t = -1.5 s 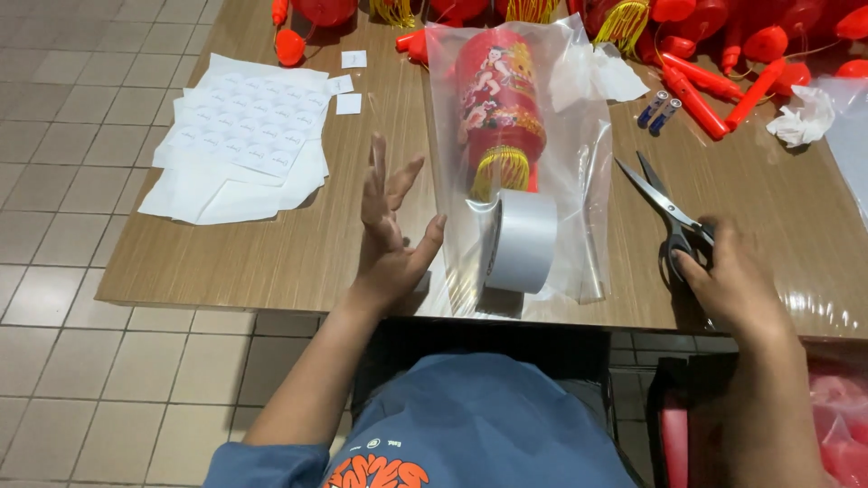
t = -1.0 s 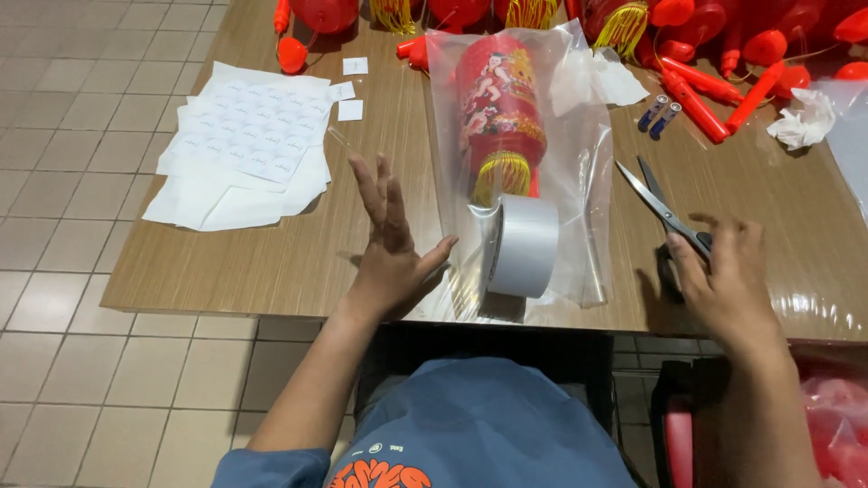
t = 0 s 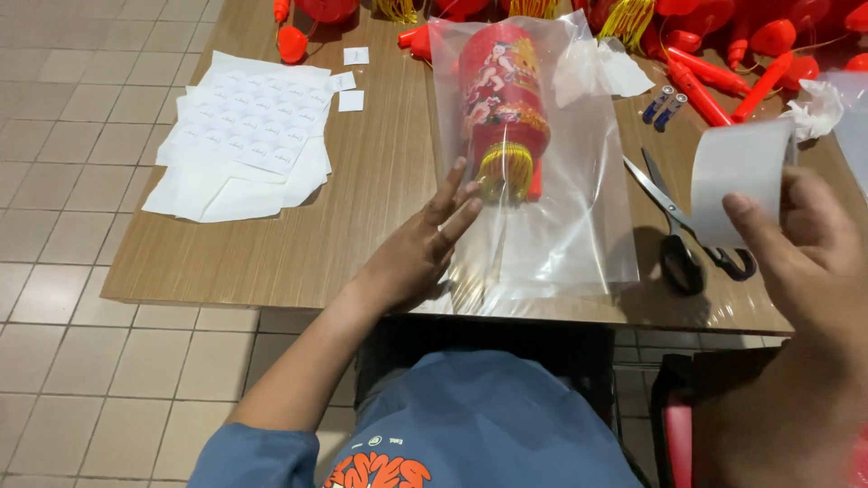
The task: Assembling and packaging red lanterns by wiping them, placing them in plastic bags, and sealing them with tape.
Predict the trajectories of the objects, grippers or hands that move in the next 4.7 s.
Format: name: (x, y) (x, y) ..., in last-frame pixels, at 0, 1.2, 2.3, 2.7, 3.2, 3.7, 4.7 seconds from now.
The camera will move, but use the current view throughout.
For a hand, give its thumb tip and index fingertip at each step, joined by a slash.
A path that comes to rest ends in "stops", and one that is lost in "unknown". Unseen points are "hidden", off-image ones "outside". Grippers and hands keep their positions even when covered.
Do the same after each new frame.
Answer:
roll of clear tape: (743, 183) (761, 192) stops
red lantern in clear plastic bag: (507, 122) (501, 126) (507, 133) (506, 148) (502, 152) stops
left hand: (434, 244)/(480, 211) (422, 216)/(419, 173) (422, 212)/(408, 160) (390, 186)/(285, 151) (390, 200)/(301, 179) (518, 221)/(520, 189) (531, 196)/(496, 129)
right hand: (740, 197)/(744, 174) (602, 222)/(591, 212) (635, 235)/(634, 226) (645, 207)/(650, 212) (608, 200)/(611, 224) (606, 204)/(609, 226) (529, 99)/(522, 97)

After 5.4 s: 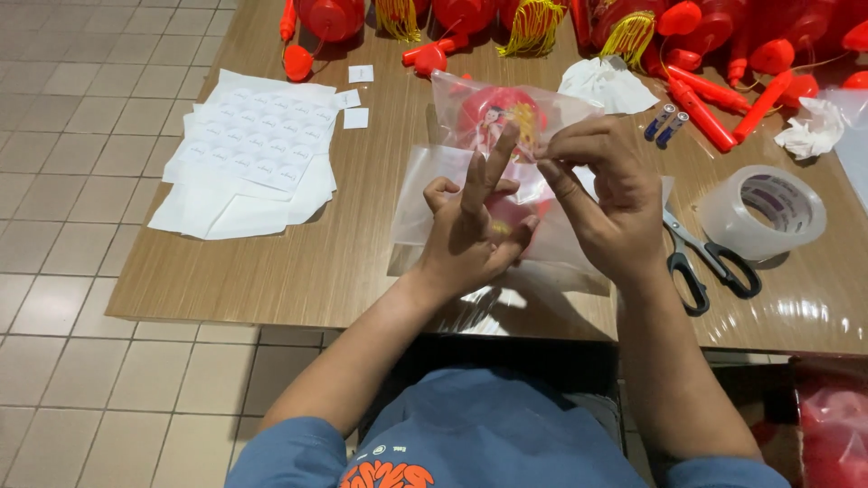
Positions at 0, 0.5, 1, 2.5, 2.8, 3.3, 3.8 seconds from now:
red lantern in clear plastic bag: (505, 176) (503, 174) (503, 174) (492, 186) (492, 186) (492, 192) (492, 197)
left hand: (533, 218)/(483, 158) (531, 216)/(459, 142) (528, 214)/(452, 147) (527, 113)/(532, 38) (524, 115)/(531, 43) (523, 125)/(529, 42) (523, 163)/(531, 63)
right hand: (542, 163)/(545, 157) (522, 157)/(526, 148) (530, 159)/(533, 147) (543, 143)/(547, 144) (512, 256)/(511, 184) (519, 203)/(540, 134) (516, 193)/(539, 134)

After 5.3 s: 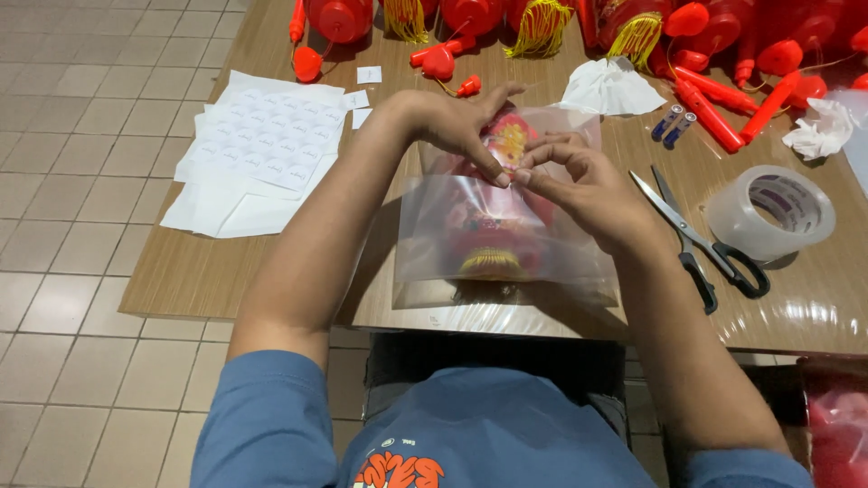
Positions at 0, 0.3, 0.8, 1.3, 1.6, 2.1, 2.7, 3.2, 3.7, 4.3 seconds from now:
small white paper label: (361, 118) (361, 118) (361, 118) (361, 118) (361, 118) (361, 118) (401, 110) (439, 102) (540, 178) (516, 183)
left hand: (504, 185)/(522, 82) (502, 186)/(522, 83) (499, 180)/(522, 80) (501, 182)/(521, 79) (502, 175)/(520, 62) (358, 91)/(309, 25) (366, 125)/(370, 73) (418, 89)/(361, 14) (521, 180)/(491, 70) (502, 224)/(499, 152)
right hand: (517, 178)/(523, 173) (512, 187)/(518, 175) (511, 177)/(519, 174) (513, 159)/(541, 121) (574, 128)/(589, 117) (640, 198)/(650, 193) (641, 209)/(652, 209) (657, 177)/(679, 177) (539, 187)/(566, 156) (525, 187)/(545, 156)

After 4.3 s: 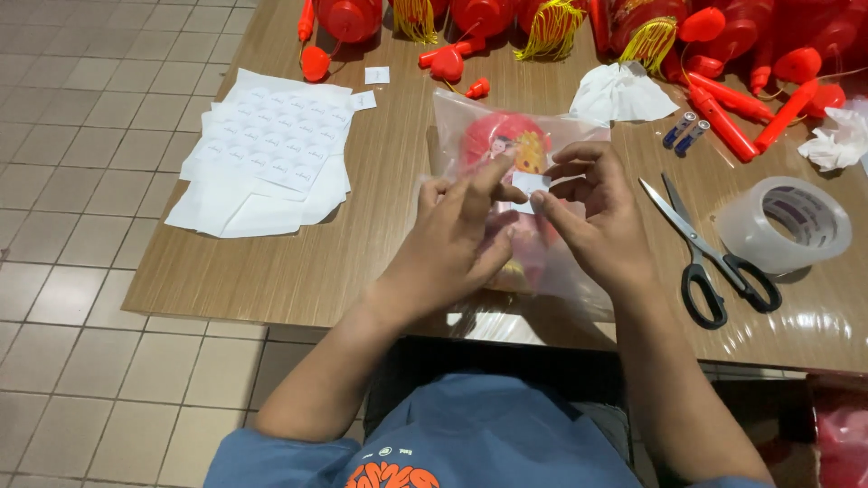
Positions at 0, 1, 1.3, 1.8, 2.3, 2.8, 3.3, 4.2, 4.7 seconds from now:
left hand: (512, 232)/(512, 160) (507, 236)/(508, 149) (506, 233)/(483, 136) (506, 235)/(486, 135) (507, 236)/(489, 138) (506, 236)/(488, 139) (504, 236)/(487, 139) (507, 236)/(506, 149) (508, 237)/(510, 158)
right hand: (536, 195)/(558, 164) (534, 174)/(538, 163) (563, 198)/(570, 185) (538, 207)/(545, 191) (523, 219)/(528, 199) (521, 221)/(526, 197) (527, 214)/(530, 197) (515, 209)/(526, 193) (522, 187)/(527, 185)

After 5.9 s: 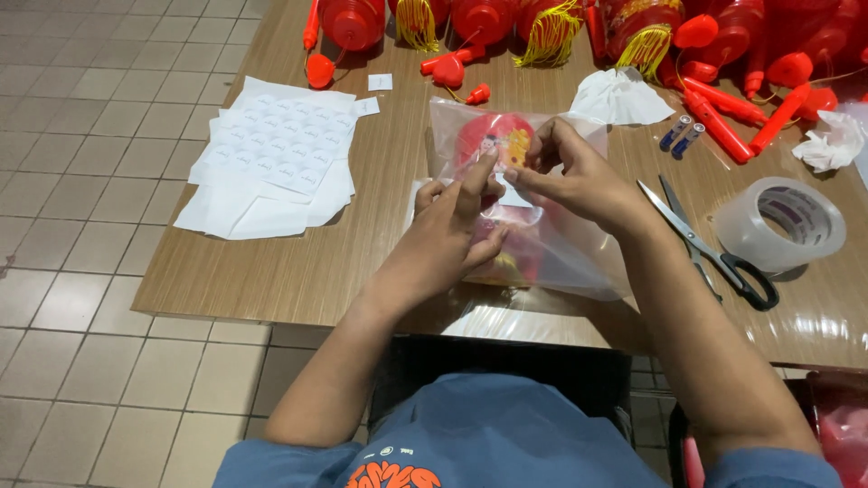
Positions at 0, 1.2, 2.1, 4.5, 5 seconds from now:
red lantern in clear plastic bag: (505, 201) (505, 201) (560, 177) hidden hidden
left hand: (501, 232)/(492, 153) (416, 242)/(387, 196) (479, 200)/(472, 175) (653, 395)/(685, 383) (650, 395)/(681, 384)
right hand: (506, 180)/(528, 159) (641, 241)/(627, 244) (708, 222)/(702, 208) unknown

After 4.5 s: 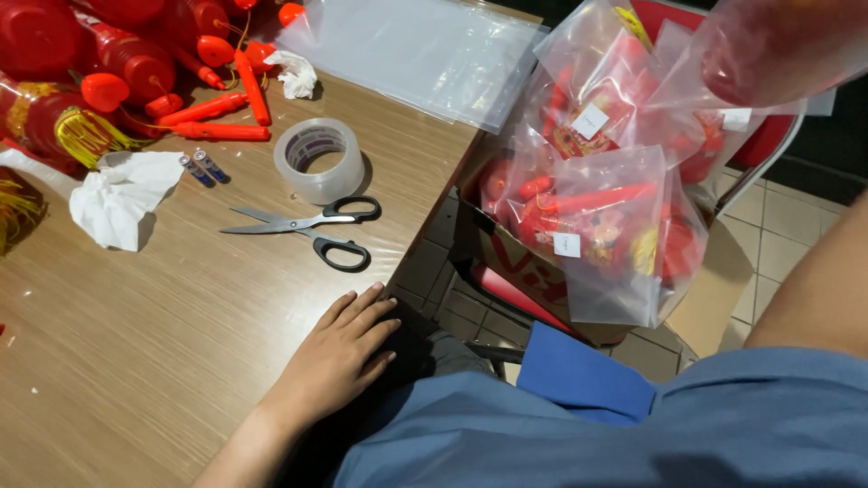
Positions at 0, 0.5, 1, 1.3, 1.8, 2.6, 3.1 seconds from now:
red lantern in clear plastic bag: hidden hidden (700, 21) (698, 16) (704, 17) (697, 2) (691, 8)

